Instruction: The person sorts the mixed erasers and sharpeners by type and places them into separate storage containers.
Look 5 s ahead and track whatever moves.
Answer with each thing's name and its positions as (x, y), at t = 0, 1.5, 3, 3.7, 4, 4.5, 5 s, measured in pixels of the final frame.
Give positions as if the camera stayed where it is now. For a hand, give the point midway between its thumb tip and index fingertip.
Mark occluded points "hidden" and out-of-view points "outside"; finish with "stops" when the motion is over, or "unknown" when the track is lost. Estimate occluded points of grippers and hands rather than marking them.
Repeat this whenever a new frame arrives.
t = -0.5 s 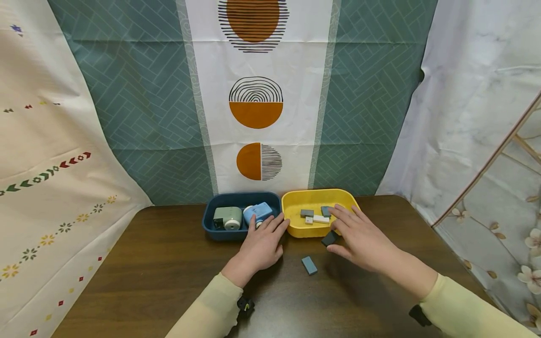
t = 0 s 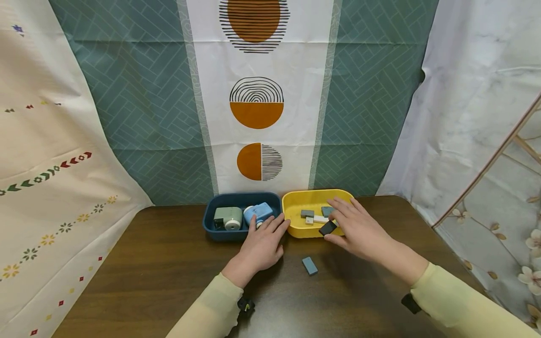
black eraser: (328, 228) (322, 204) (321, 215) (316, 220) stops
right hand: (327, 231) (322, 206) (322, 203) (320, 203) (319, 206) (317, 213) (316, 223)

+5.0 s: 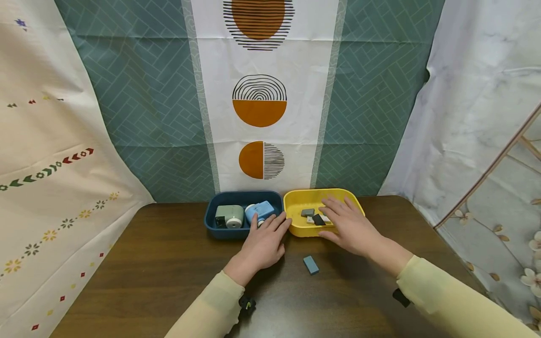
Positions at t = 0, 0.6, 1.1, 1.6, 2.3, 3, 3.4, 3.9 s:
right hand: (318, 222) (317, 237) (315, 250) (311, 261) (309, 264) (311, 266) stops

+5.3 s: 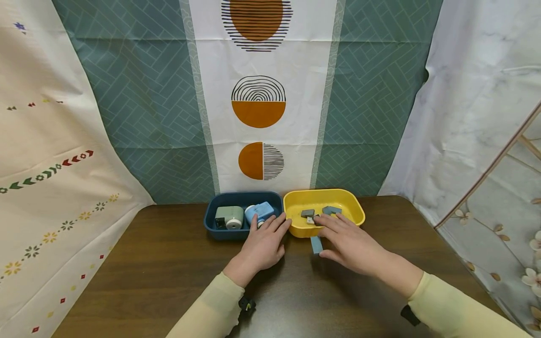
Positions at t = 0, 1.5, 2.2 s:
blue eraser: (316, 245) (314, 214) (308, 210)
right hand: (318, 247) (315, 216) (309, 213)

